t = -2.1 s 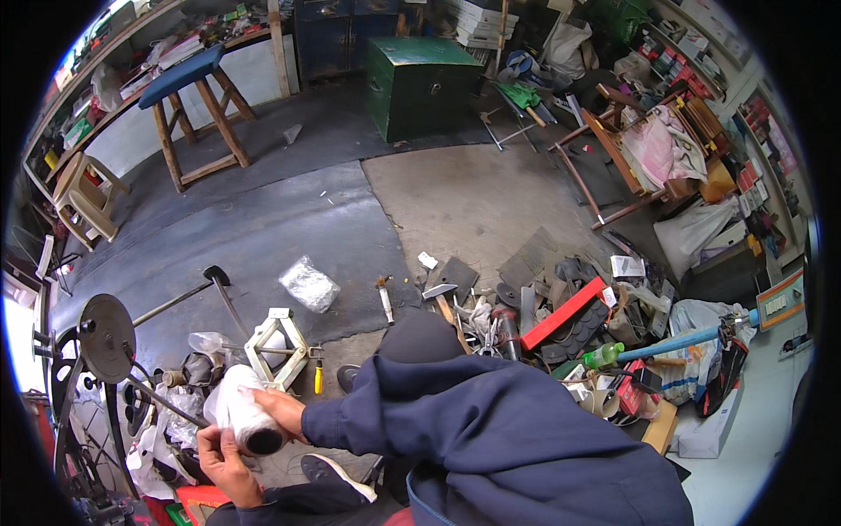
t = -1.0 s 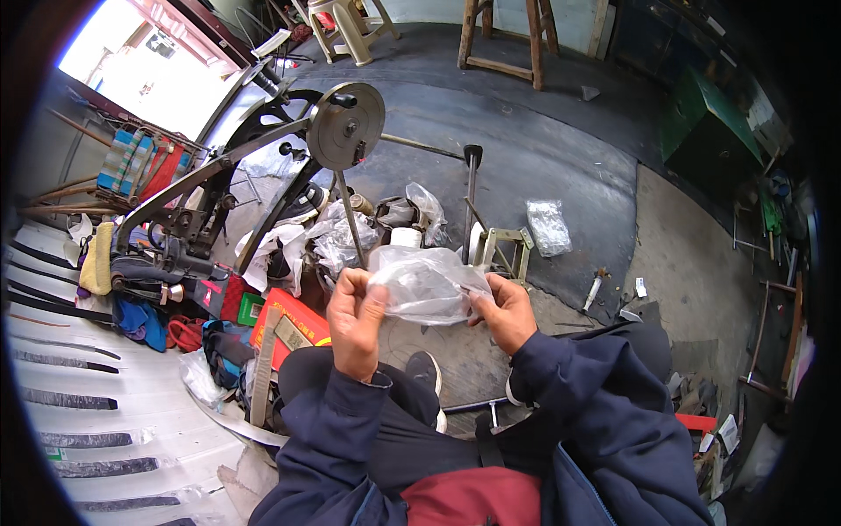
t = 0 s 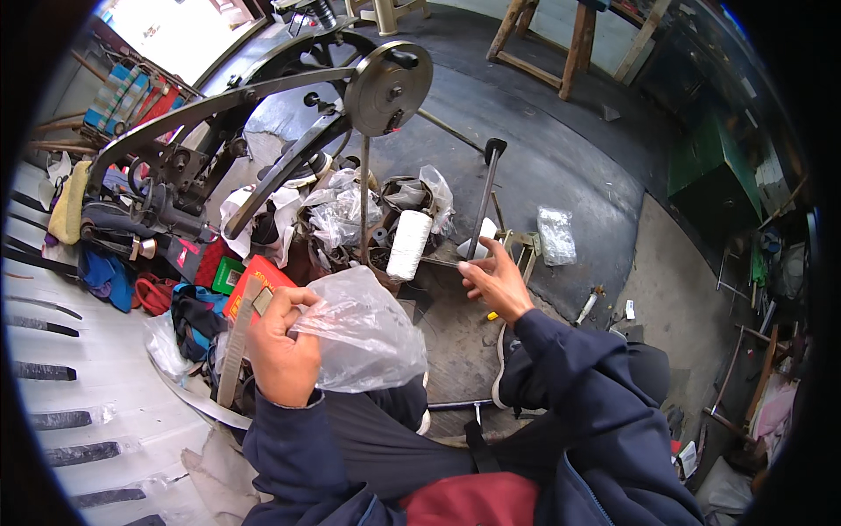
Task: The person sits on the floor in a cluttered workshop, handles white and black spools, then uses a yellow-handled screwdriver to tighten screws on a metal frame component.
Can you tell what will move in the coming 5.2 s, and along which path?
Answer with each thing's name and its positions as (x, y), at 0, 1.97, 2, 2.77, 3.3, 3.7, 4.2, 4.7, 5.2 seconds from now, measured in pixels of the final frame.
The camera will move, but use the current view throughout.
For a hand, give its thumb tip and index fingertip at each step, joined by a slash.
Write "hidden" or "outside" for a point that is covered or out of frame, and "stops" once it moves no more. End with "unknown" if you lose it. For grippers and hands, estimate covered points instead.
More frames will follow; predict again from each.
white thread spool: (409, 245) (471, 369) (473, 367) (474, 322) (489, 351) (481, 386) (475, 388) (493, 393) (490, 415)
clear plastic bag: (360, 331) (434, 310) (437, 306) (484, 329) (498, 366) (508, 394) (518, 387) (503, 368) (483, 391)
left hand: (316, 308)/(311, 303) (445, 345)/(429, 349) (461, 358)/(445, 359) (521, 430)/(523, 428) (470, 419)/(486, 384) (468, 409)/(481, 329) (471, 411)/(472, 335) (486, 417)/(489, 357) (502, 434)/(505, 374)
right hand: (461, 265)/(481, 239) (466, 377)/(477, 351) (462, 378)/(473, 351) (479, 360)/(490, 324) (485, 380)/(496, 333) (490, 405)/(480, 364) (591, 373)/(597, 349) (509, 396)/(529, 345) (498, 395)/(498, 382)

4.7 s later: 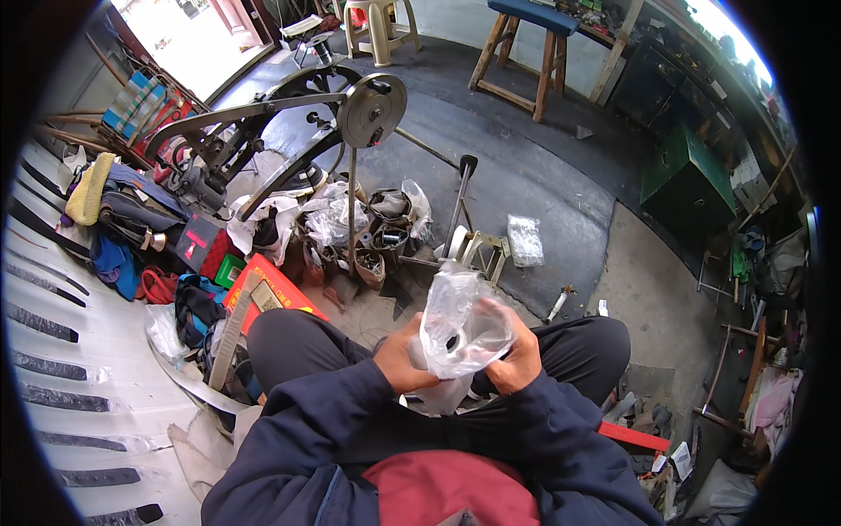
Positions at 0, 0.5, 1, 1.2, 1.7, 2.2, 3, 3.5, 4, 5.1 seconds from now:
white thread spool: (448, 346) (445, 364) (449, 366) (446, 369) (448, 371) (452, 367) (444, 340) (222, 302) (252, 400) (257, 398)
clear plastic bag: (459, 329) (440, 352) (447, 361) (443, 368) (446, 374) (449, 370) (441, 348) (220, 303) (249, 401) (255, 400)
left hand: (447, 378)/(448, 323) (464, 396)/(465, 341) (464, 389)/(466, 356) (464, 394)/(467, 358) (465, 391)/(461, 342) (463, 384)/(455, 357) (472, 350)/(460, 314) (257, 310)/(233, 299) (278, 410)/(273, 393) (343, 397)/(338, 387)
right hand: (464, 352)/(479, 305) (457, 355)/(455, 342) (459, 360)/(474, 332) (449, 369)/(446, 339) (460, 370)/(467, 372) (455, 368)/(464, 336) (527, 321)/(521, 297) (512, 317)/(511, 302) (490, 331)/(489, 320) (495, 338)/(491, 324)

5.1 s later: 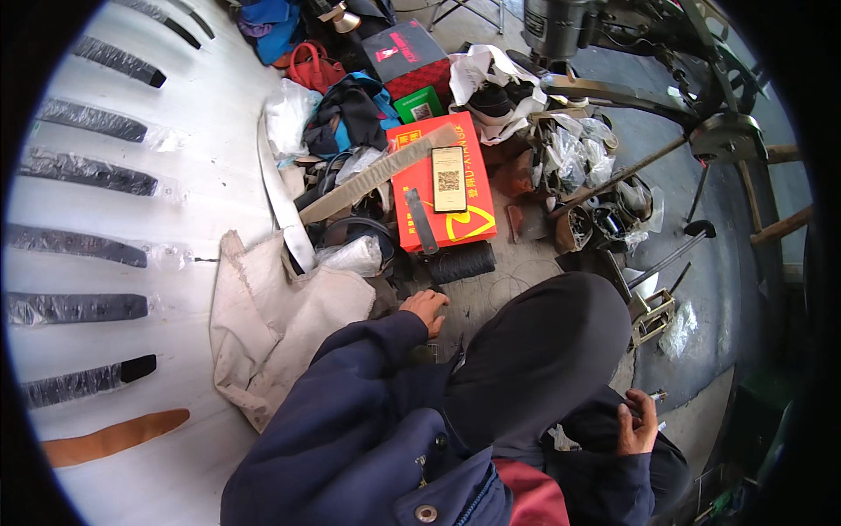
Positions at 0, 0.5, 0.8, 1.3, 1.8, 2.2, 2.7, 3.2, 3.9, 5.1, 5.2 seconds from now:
black thread spool: (460, 263) (471, 260) (471, 280) (500, 263) (750, 385) (746, 395) (738, 386) (726, 397) (753, 383) (718, 368) (709, 368)
left hand: (441, 318)/(444, 304) (460, 289)/(459, 250) (463, 304)/(459, 267) (485, 295)/(475, 248) (677, 367)/(730, 303) (711, 338)/(704, 335) (696, 329)/(705, 341) (700, 294)/(703, 308) (665, 393)/(671, 395) (677, 361)/(681, 360) (668, 359)/(673, 357)
right hand: (623, 411)/(630, 396) (642, 410)/(650, 394) (642, 411)/(650, 396) (658, 402)/(666, 381) (736, 398)/(764, 317) (758, 404)/(744, 375) (716, 374)/(742, 358) (713, 387)/(726, 358) (754, 404)/(753, 377) (716, 365)/(701, 354) (701, 357)/(693, 351)

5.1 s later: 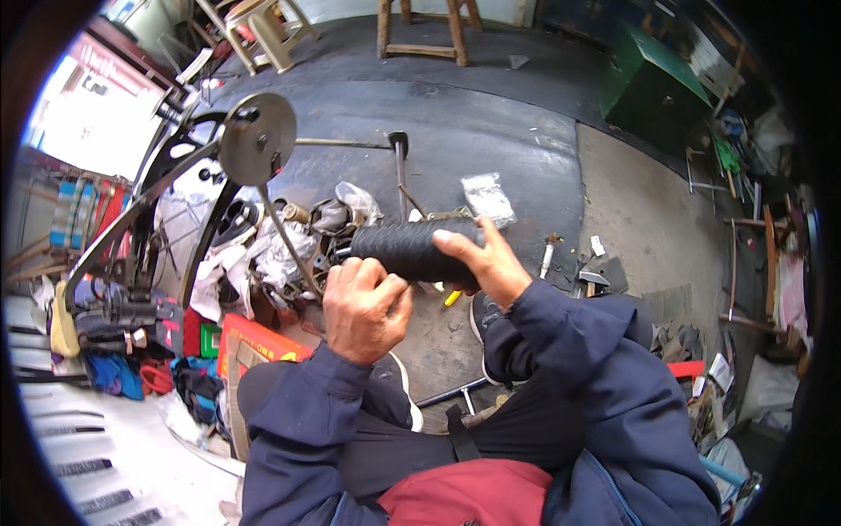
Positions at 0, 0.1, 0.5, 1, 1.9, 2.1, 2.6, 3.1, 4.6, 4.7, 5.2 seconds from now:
black thread spool: (415, 251) (416, 259) (402, 299) (211, 351) (281, 454) (276, 461) hidden hidden hidden hidden hidden
metal scissor jack with yellow crank handle: (449, 217) (449, 217) (449, 217) (449, 217) (449, 217) (449, 217) (449, 217) (443, 246) (409, 241) (408, 243) (440, 261)
left hand: (407, 291)/(401, 291) (403, 299)/(393, 299) (398, 339)/(392, 257) (225, 377)/(185, 335) (284, 475)/(264, 451) (273, 479)/(257, 455) (298, 354)/(297, 332) (429, 256)/(398, 240) (394, 270)/(389, 269) (396, 271)/(391, 269) (419, 290)/(413, 272)
right hand: (440, 233)/(460, 224) (426, 251)/(458, 230) (403, 312)/(419, 253) (418, 322)/(421, 281) (463, 310)/(461, 285) (446, 311)/(452, 286) (462, 205)/(460, 184) (565, 202)/(540, 185) (498, 291)/(499, 268) (487, 306)/(502, 263) (526, 248)/(530, 249)

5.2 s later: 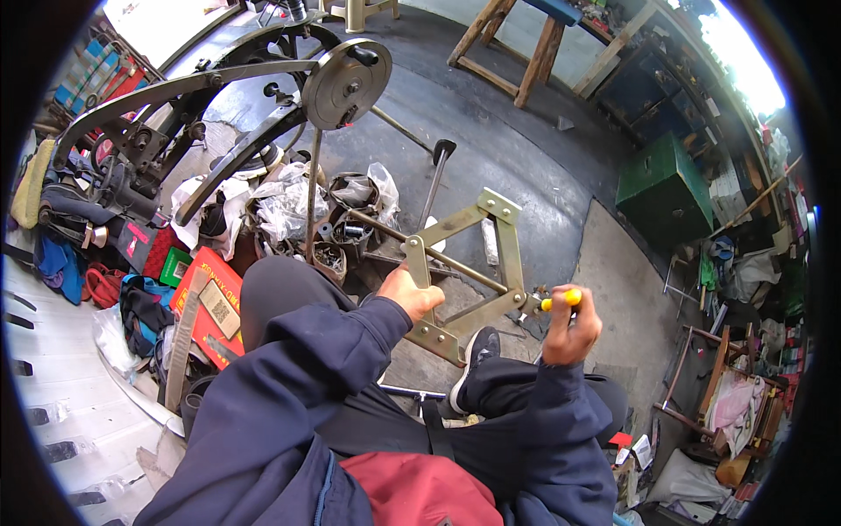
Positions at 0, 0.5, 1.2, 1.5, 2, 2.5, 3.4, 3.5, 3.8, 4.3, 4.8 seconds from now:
metal scissor jack with yellow crank handle: (463, 275) (467, 292) (424, 299) (412, 309) (412, 292) (414, 326) (434, 319) (435, 320) (434, 319) (444, 312) (430, 323)
left hand: (437, 295)/(430, 276) (439, 310)/(436, 282) (402, 297)/(394, 298) (400, 305)/(380, 303) (406, 288)/(384, 284) (419, 309)/(403, 319) (435, 337)/(470, 309) (434, 334)/(465, 311) (440, 329)/(461, 316) (441, 323)/(459, 308) (445, 331)/(461, 317)
right hand: (558, 292)/(558, 294) (535, 294)/(532, 296) (465, 353)/(475, 341) (450, 360)/(456, 352) (450, 345)/(453, 338) (460, 362)/(462, 360) (465, 338)/(463, 337) (464, 341)/(463, 340) (457, 350)/(455, 351) (488, 321)/(490, 321) (475, 324)/(469, 337)

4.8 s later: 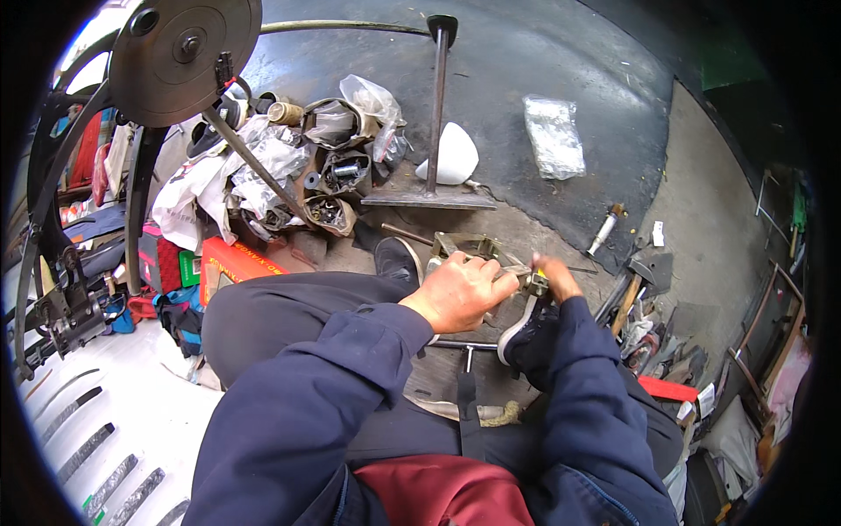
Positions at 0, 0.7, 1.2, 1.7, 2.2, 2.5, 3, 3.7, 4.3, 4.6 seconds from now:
metal scissor jack with yellow crank handle: (473, 263) (481, 264) (475, 257) (486, 256) (491, 250) (483, 261) (482, 262) (487, 263) (491, 254) (500, 262)
left hand: (481, 296)/(500, 280) (477, 277)/(496, 257) (468, 278)/(485, 260) (484, 273)/(481, 244) (484, 270)/(486, 240) (476, 286)/(498, 269) (487, 280)/(498, 257) (479, 284)/(505, 270) (495, 272)/(500, 243) (484, 266)/(504, 249)
right hand: (535, 251)/(528, 267) (534, 276)/(545, 298) (522, 238)/(521, 256) (529, 288)/(531, 307) (552, 224)/(547, 224) (530, 199)/(539, 212) (539, 267)/(511, 289) (548, 215)/(552, 216) (541, 287)/(524, 305) (543, 251)/(549, 263)

